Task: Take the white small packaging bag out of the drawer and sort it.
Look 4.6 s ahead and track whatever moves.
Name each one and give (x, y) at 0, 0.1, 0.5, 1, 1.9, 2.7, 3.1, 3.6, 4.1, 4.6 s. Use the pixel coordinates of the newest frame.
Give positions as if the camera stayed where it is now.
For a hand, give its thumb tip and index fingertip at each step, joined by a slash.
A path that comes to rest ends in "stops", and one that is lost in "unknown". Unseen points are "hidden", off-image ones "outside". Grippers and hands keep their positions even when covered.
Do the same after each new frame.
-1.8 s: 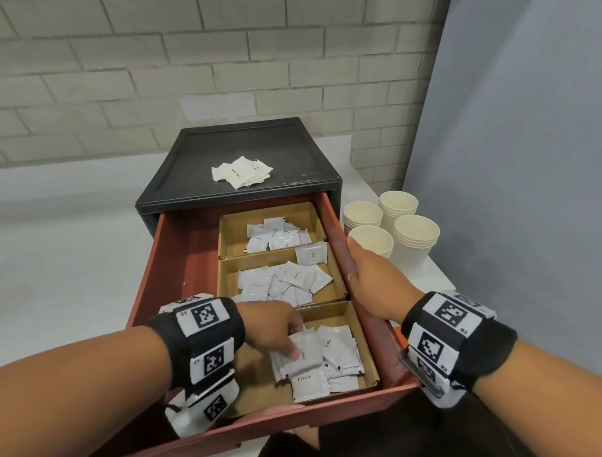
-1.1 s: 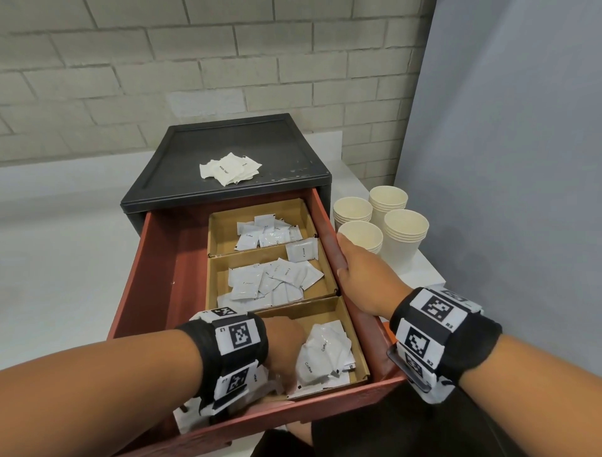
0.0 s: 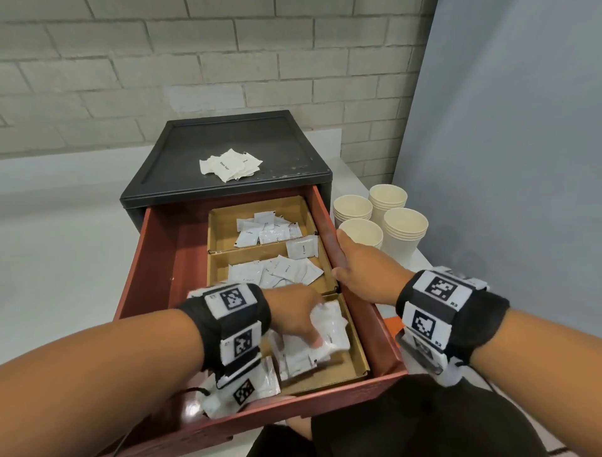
bunch of white coffee and cream sachets: (313, 339) (295, 310) (209, 203) (216, 223) (216, 217) (209, 219) (207, 216) (220, 209) (235, 217) (211, 215)
single white sugar packet: hidden hidden hidden hidden hidden (258, 225) (221, 169) stops
left hand: (326, 340)/(321, 312) (307, 311)/(306, 295) (218, 200)/(215, 189) (220, 212)/(214, 204) (211, 207)/(211, 195) (205, 207)/(196, 196) (202, 205)/(199, 194) (221, 203)/(224, 190) (234, 216)/(234, 199) (212, 210)/(199, 197)
right hand: (332, 269)/(331, 243) (329, 264)/(342, 257) (248, 266)/(264, 271) (251, 375)/(261, 366) (233, 229)/(232, 216) (272, 215)/(261, 207) (240, 153)/(247, 143) (224, 200)/(229, 197) (249, 198)/(242, 199) (274, 219)/(277, 216)

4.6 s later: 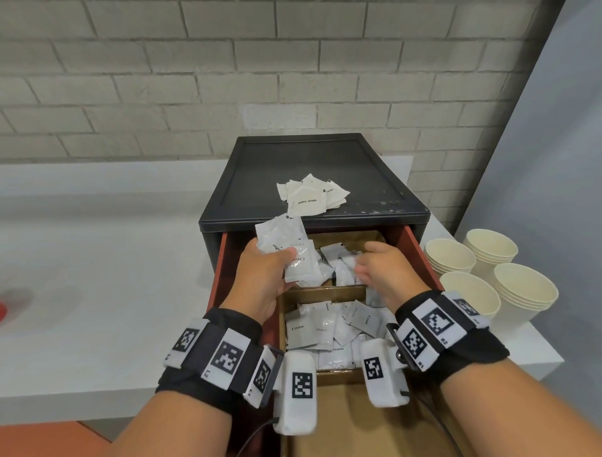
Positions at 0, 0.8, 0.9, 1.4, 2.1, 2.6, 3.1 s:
bunch of white coffee and cream sachets: (292, 250) (304, 255) (306, 255) (319, 261) (315, 262) (315, 271) (308, 269)
single white sachet: hidden hidden hidden hidden (332, 250) (329, 259) (349, 265)
left hand: (295, 245)/(281, 228) (306, 249)/(306, 243) (308, 250)/(315, 244) (325, 264)/(323, 238) (317, 258)/(319, 240) (315, 274)/(315, 251) (307, 269)/(309, 248)
right hand: (358, 260)/(358, 254) (303, 257)/(319, 221) (294, 263)/(306, 228) (331, 246)/(311, 238) (345, 242)/(333, 241) (331, 243)/(328, 242) (360, 250)/(361, 241)

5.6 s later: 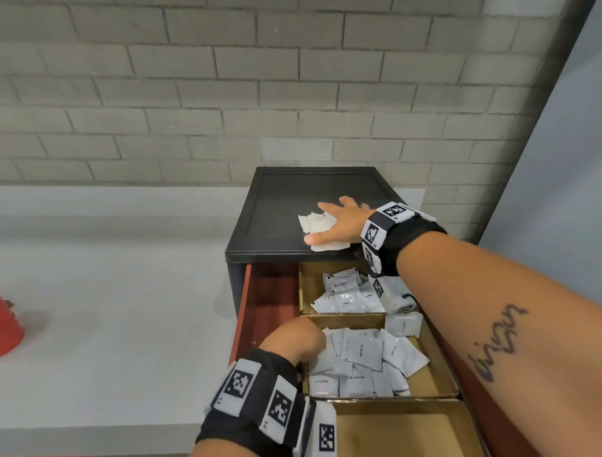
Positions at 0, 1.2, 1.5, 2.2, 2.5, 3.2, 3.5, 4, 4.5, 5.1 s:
bunch of white sugar packets: (322, 229) (342, 237) (333, 295) (348, 312) (341, 309) (338, 301) (340, 300) (336, 303) (334, 301) (347, 296)
left hand: (318, 343)/(308, 345) (305, 253)/(325, 265) (331, 258)/(365, 268) (365, 307)/(377, 295) (346, 291)/(358, 286) (354, 294)/(352, 282) (343, 288)/(345, 284) (342, 291)/(338, 280) (336, 291)/(330, 276) (335, 298)/(325, 283)
right hand: (305, 240)/(320, 204) (335, 257)/(329, 239) (317, 320)/(310, 260) (330, 356)/(342, 259) (339, 334)/(341, 292) (351, 297)/(351, 284) (346, 310)/(356, 291) (378, 300)/(365, 295) (357, 300)/(364, 308) (376, 282)/(381, 260)

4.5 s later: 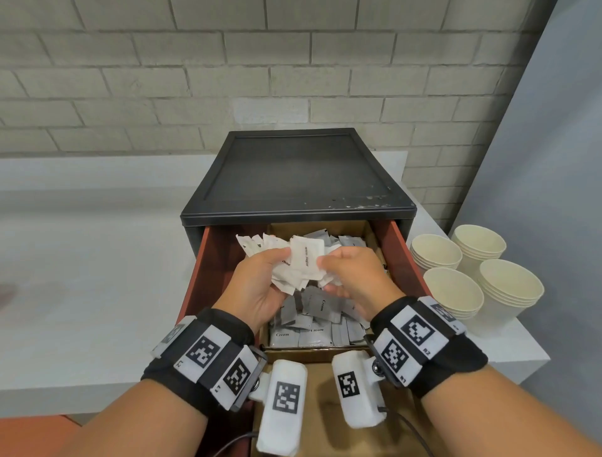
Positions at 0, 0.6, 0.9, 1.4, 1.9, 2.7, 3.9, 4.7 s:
bunch of white sugar packets: (293, 261) (307, 256) (309, 256) (302, 256) (306, 285) (314, 254) (315, 278) (315, 308)
left hand: (294, 251)/(291, 237) (294, 258)/(286, 245) (304, 269)/(298, 257) (290, 241)/(290, 243) (304, 255)/(318, 257) (305, 255)/(308, 248) (307, 263)/(325, 271) (318, 265)/(337, 277)
right hand: (316, 260)/(321, 267) (333, 240)/(340, 218) (337, 237)/(330, 225) (330, 243)/(322, 240) (308, 286)/(299, 270) (350, 232)/(340, 226) (322, 264)/(325, 264) (308, 292)/(312, 289)

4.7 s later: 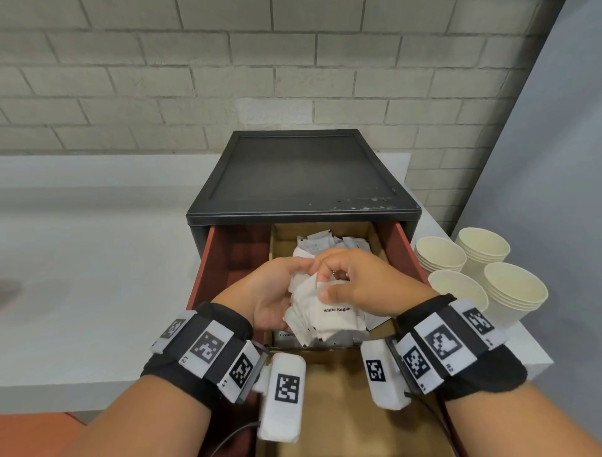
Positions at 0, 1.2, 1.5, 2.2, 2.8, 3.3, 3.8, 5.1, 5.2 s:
bunch of white sugar packets: (320, 309) (323, 260) (319, 255) (320, 268) (323, 276) (308, 387) (305, 416) (323, 436) (326, 440)
left hand: (324, 266)/(342, 278) (298, 244)/(313, 253) (307, 250)/(307, 233) (300, 238)/(332, 248) (309, 257)/(323, 260) (277, 351)/(284, 352) (281, 382)/(292, 368) outside/(291, 423) outside/(290, 429)
right hand: (313, 293)/(317, 290) (338, 250)/(339, 251) (339, 245)/(338, 246) (325, 249)/(322, 249) (332, 251)/(330, 255) (298, 354)/(294, 356) (300, 392)/(293, 382) (345, 422)/(347, 415) (350, 446)/(352, 435)

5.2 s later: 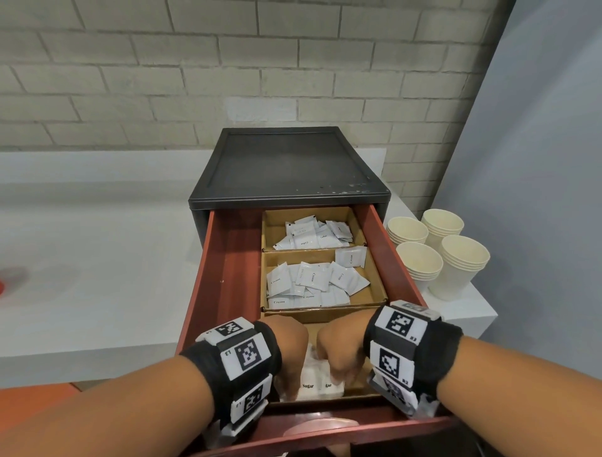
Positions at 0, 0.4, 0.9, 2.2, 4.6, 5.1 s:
bunch of white sugar packets: (315, 377) (291, 371) (290, 361) (289, 359) hidden hidden
left hand: (293, 392)/(285, 372) (268, 343)/(273, 326) (265, 311)/(266, 312) (263, 328)/(262, 322) unknown
right hand: (334, 378)/(336, 374) (315, 361)/(297, 355) (334, 355)/(318, 368) (328, 351)/(321, 363) unknown

